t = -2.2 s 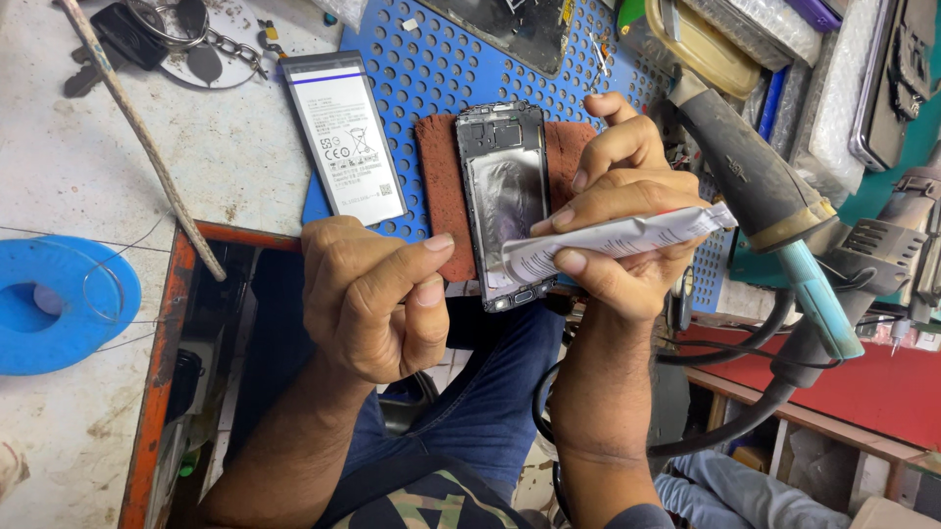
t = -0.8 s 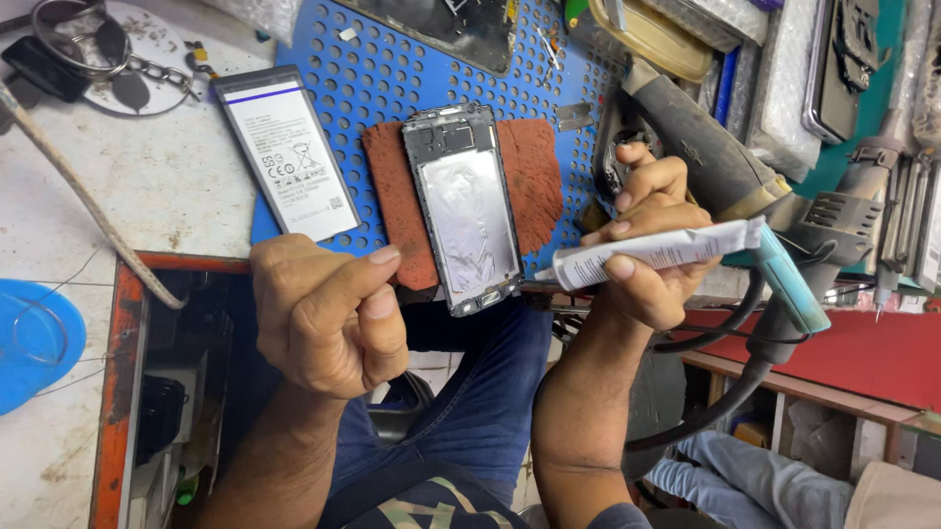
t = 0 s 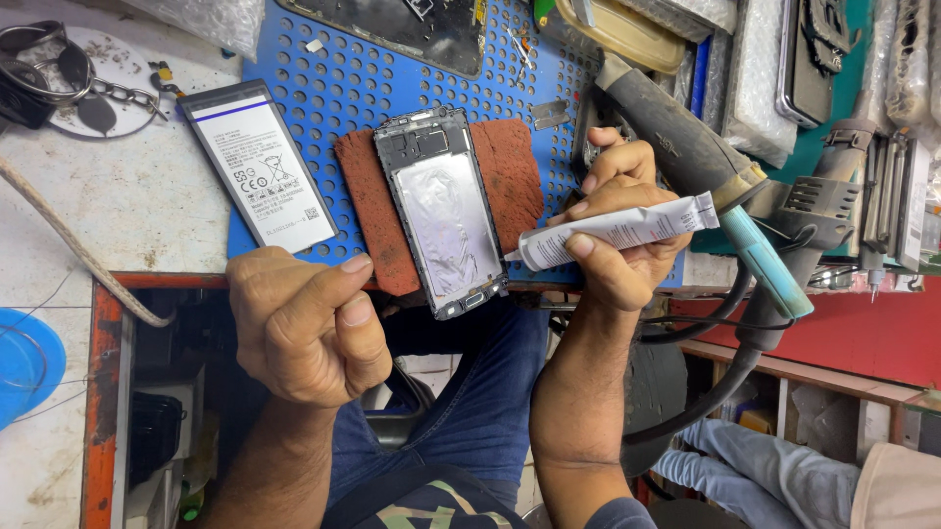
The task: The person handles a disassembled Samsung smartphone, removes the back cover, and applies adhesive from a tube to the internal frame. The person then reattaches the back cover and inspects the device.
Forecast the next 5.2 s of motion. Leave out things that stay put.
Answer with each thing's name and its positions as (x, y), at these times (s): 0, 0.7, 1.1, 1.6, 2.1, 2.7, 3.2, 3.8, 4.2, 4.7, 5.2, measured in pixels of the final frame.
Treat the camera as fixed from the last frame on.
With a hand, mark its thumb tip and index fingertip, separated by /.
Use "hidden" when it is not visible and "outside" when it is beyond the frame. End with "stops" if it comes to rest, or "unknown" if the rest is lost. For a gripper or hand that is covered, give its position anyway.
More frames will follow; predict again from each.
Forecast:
white adhesive tube: (615, 231) (618, 206) (614, 194) (619, 182) (608, 175) (610, 179) (681, 358) (574, 324) (566, 327) (572, 326) (574, 330)
small white tube cap: hidden hidden hidden hidden hidden hidden hidden (445, 384) (482, 397) (495, 429) (496, 425)
left hand: (361, 294)/(358, 268) (358, 290)/(358, 267) (357, 291)/(356, 268) (358, 289)/(354, 267) (359, 290)/(355, 269) (360, 289)/(357, 268) (225, 323)/(181, 349) (414, 407)/(442, 354) (473, 398)/(490, 354) (498, 439)/(515, 404) (500, 439)/(515, 403)
right hand: (580, 242)/(583, 209) (577, 216)/(589, 183) (573, 200)/(588, 167) (576, 182)/(595, 152) (559, 174)/(585, 147) (563, 178)/(596, 146) (669, 361)/(687, 317) (587, 343)/(551, 328) (589, 343)/(545, 335) (594, 341)/(557, 332) (595, 348)/(553, 339)

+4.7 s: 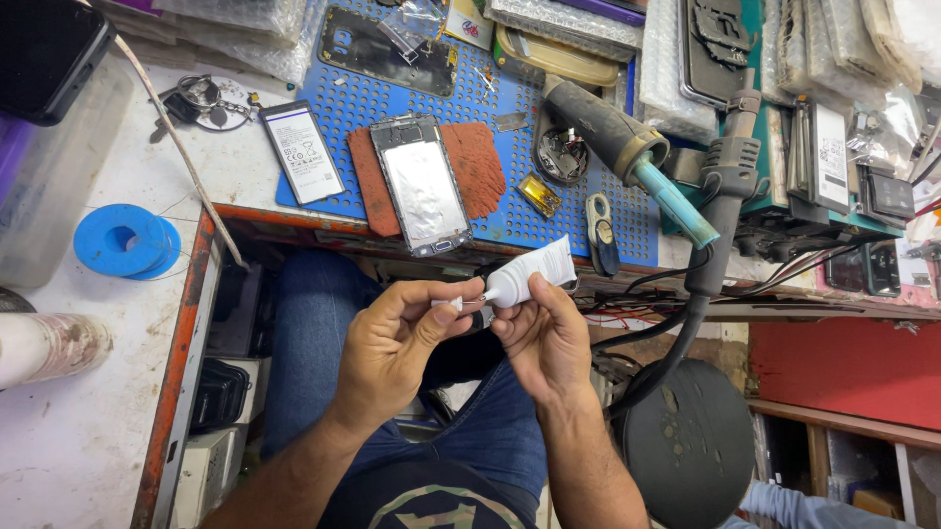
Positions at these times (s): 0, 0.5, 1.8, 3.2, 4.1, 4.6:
white adhesive tube: (529, 273) (529, 273) (525, 335) (22, 467) stops
small white tube cap: (447, 306) (448, 304) (416, 334) hidden hidden hidden
phone frame with circuit board: (421, 185) (421, 185) (421, 185) (421, 185) (427, 188) (429, 223)
Samsung display panel with copper backing: hidden hidden hidden hidden (539, 333) (530, 316)
left hand: (448, 309)/(462, 291) (449, 310)/(463, 292) (408, 358)/(369, 272) (441, 312)/(441, 302) (446, 264)/(440, 243) (446, 311)/(437, 279)
right hand: (544, 277)/(515, 275) (540, 277)/(511, 277) (484, 353)/(504, 310) unknown

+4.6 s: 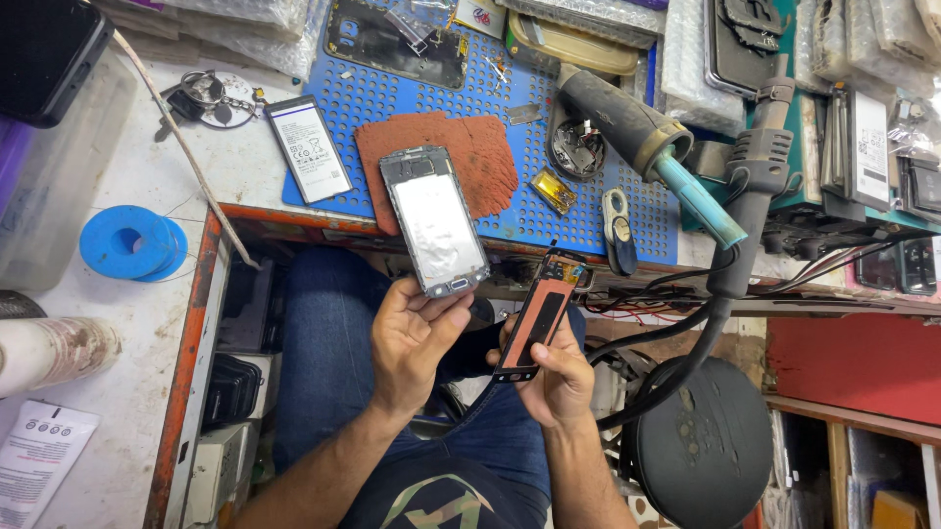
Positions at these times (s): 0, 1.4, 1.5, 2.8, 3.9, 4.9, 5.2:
phone frame with circuit board: (434, 222) (427, 263) (421, 264) (487, 316) (451, 312) stops
Samsung display panel with copper backing: (540, 316) (532, 328) (532, 328) (614, 356) (575, 329) (555, 298) (529, 306)
left hand: (451, 312)/(443, 279) (384, 281)/(447, 255) (381, 280)/(444, 255) (484, 359)/(460, 270) (444, 366)/(453, 271) (436, 361)/(468, 276) (438, 355)/(473, 267)
right hand: (537, 350)/(532, 307) (533, 352)/(528, 311) (534, 352)/(527, 312) (644, 404)/(580, 318) (581, 365)/(569, 289) (589, 333)/(536, 273) (560, 348)/(525, 280)

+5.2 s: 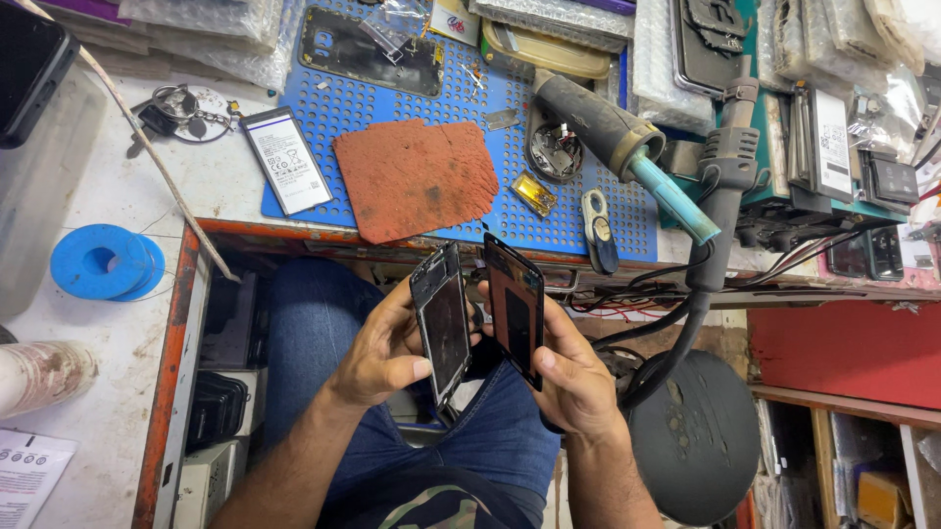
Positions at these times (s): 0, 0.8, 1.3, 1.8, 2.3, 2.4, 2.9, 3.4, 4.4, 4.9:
phone frame with circuit board: (441, 325) (446, 320) (449, 321) (452, 322) (455, 319) (458, 323) (452, 328) (453, 331) (451, 333) (414, 307)
Samsung display panel with copper backing: (515, 310) (502, 319) (502, 321) (499, 320) (479, 319) (474, 322) (463, 331) (459, 328) (456, 329) (414, 305)
left hand: (425, 364)/(457, 273) (431, 372)/(455, 284) (436, 373)/(457, 282) (437, 373)/(456, 282) (445, 376)/(455, 282) (447, 377)/(456, 284) (448, 373)/(457, 282) (434, 380)/(468, 297) (425, 375)/(469, 302) (384, 345)/(453, 262)
right hand: (546, 352)/(510, 284) (531, 366)/(505, 302) (532, 366)/(504, 303) (524, 366)/(503, 302) (481, 383)/(492, 304) (478, 383)/(491, 302) (451, 396)/(472, 313) (435, 406)/(465, 321) (427, 417)/(459, 320) (495, 353)/(484, 333)

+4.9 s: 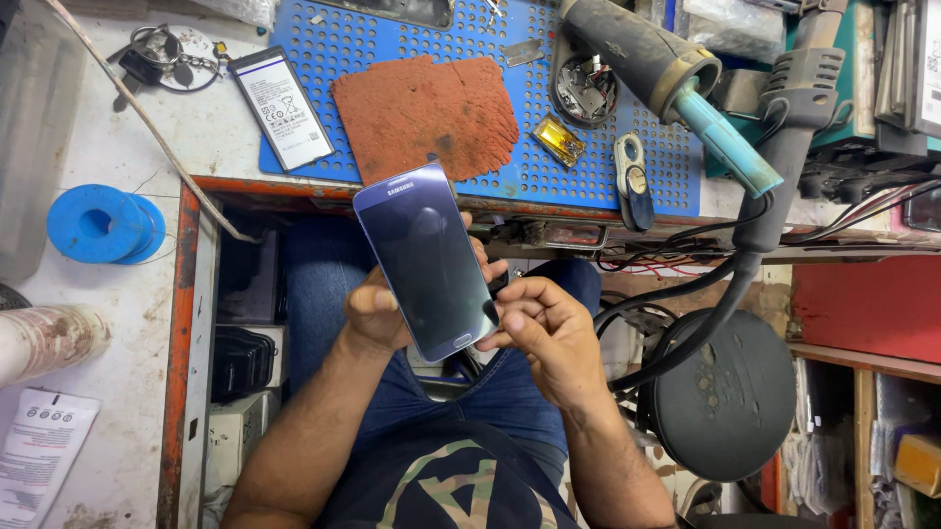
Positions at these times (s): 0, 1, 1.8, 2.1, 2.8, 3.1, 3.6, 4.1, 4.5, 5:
phone frame with circuit board: (426, 264) (433, 266) (464, 251) (478, 265) (445, 239) (456, 267) (488, 284) (485, 298) stops
Samsung display panel with copper backing: (426, 262) (433, 264) (464, 249) (478, 262) hidden hidden hidden hidden hidden hidden
left hand: (392, 304)/(469, 215) (395, 302)/(478, 224) (453, 280)/(457, 260) (461, 290)/(466, 266) (457, 290)/(473, 270) (444, 284)/(470, 263) (426, 276)/(424, 209) (421, 269)/(425, 254) stops
right hand: (513, 314)/(503, 292) (484, 316)/(475, 307) (496, 303)/(494, 280) (490, 296)/(496, 261) (455, 303)/(465, 267) (478, 319)/(509, 234) (477, 320)/(486, 268) (476, 334)/(483, 285) (470, 342)/(481, 305) (468, 341)/(486, 296)

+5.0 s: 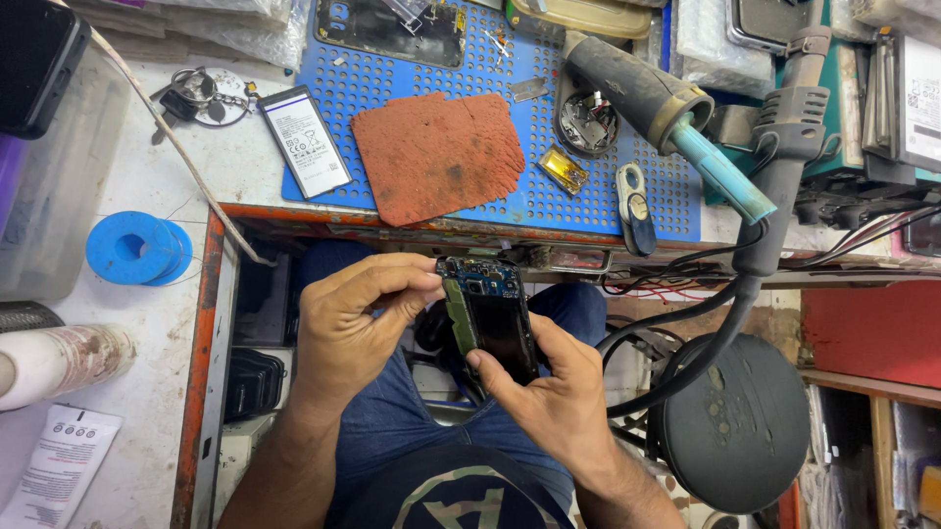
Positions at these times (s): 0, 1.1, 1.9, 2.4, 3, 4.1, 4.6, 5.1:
phone frame with circuit board: (488, 322) (493, 331) (511, 346) (519, 348) (515, 352) (517, 358) (531, 366) (494, 178)
left hand: (435, 292)/(435, 279) (443, 309)/(431, 242) (471, 332)/(474, 295) (485, 336)/(474, 309) (480, 343)/(467, 317) (473, 351)/(469, 328) (451, 373)/(458, 352) (386, 156)/(371, 133)
right hand: (475, 358)/(493, 314) (481, 372)/(495, 334) (478, 365)/(503, 325) (486, 362)/(501, 329) (484, 364)/(502, 333) (481, 372)/(504, 340) (489, 380)/(516, 342) (456, 186)/(494, 121)

